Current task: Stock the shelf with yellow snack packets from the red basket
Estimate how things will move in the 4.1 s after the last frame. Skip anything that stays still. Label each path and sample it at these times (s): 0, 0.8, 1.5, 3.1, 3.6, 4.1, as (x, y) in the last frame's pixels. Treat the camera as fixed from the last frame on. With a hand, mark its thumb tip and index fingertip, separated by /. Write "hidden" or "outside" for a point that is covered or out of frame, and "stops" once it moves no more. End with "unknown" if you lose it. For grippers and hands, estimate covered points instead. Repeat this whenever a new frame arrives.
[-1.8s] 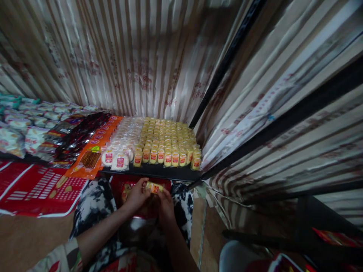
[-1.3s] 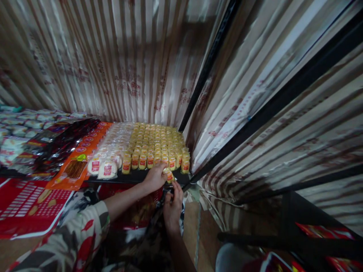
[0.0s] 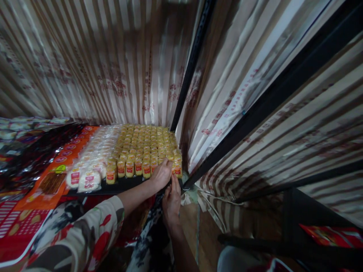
left hand: (170, 170)/(173, 165) (169, 170)/(173, 163) (171, 180)/(173, 171) (128, 208)/(133, 202) unknown
right hand: (170, 188)/(172, 175) (172, 185)/(178, 175) (173, 186)/(176, 175) (137, 209)/(135, 203) (123, 209)/(124, 208) (127, 205)/(129, 200)

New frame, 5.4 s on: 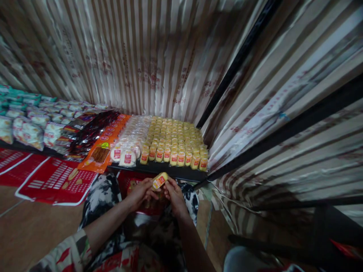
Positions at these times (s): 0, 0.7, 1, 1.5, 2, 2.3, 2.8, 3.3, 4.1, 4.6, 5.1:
yellow snack packet with red label: (160, 181) (176, 178) (187, 172) (190, 164) stops
left hand: (155, 180)/(156, 182) (176, 168)/(172, 177) (191, 162)/(185, 168) (194, 160)/(190, 159) (189, 168)/(194, 162) (188, 170)/(194, 164) (188, 170)/(192, 165) (181, 176)/(187, 174) (148, 187)/(150, 186) unknown
right hand: (166, 181)/(165, 178) (182, 181)/(182, 173) (187, 177)/(191, 170) (189, 174)/(194, 166) (191, 173)/(194, 164) (190, 174)/(193, 164) (186, 173)/(190, 164) (190, 177)/(190, 169) unknown

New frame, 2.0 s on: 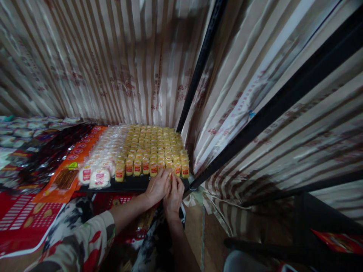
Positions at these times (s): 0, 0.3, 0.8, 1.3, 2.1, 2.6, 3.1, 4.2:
left hand: (168, 179)/(172, 171) (167, 181)/(173, 173) (167, 181)/(172, 175) (160, 190)/(167, 186) (130, 206)/(133, 203) unknown
right hand: (170, 184)/(173, 173) (169, 185)/(172, 173) (166, 184)/(170, 173) (169, 190)/(169, 179) unknown

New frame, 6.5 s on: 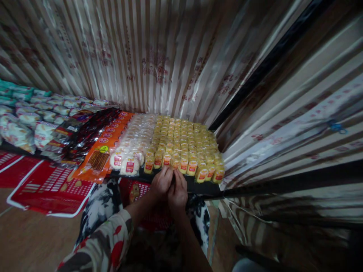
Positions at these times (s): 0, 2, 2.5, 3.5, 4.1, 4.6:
yellow snack packet with red label: hidden hidden (158, 196) (160, 180) (163, 186) (166, 175)
left hand: (171, 174)/(174, 172) (159, 189)/(161, 190) (155, 204)/(158, 200) (157, 189)/(158, 179) (160, 190)/(156, 186) (156, 191)/(162, 186)
right hand: (175, 184)/(174, 172) (170, 189)/(172, 184) (159, 201)/(154, 197) (163, 191)/(164, 187) (169, 195)/(174, 183) (169, 181)/(171, 169)

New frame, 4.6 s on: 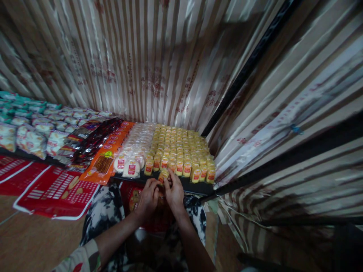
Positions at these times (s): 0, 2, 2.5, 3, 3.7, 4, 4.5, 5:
yellow snack packet with red label: (164, 175) (155, 166) stops
yellow snack packet with red label: hidden hidden hidden hidden (151, 203) (151, 201) (157, 184) (163, 174)
left hand: (156, 188)/(161, 184) (152, 205)/(154, 209) unknown

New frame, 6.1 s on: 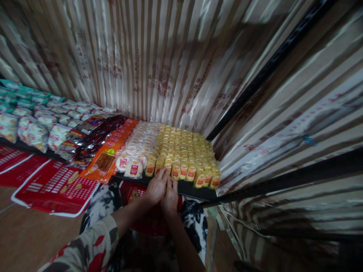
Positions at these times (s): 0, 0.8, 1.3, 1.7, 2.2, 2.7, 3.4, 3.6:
yellow snack packet with red label: hidden hidden hidden hidden hidden (157, 202) (181, 187) (184, 180)

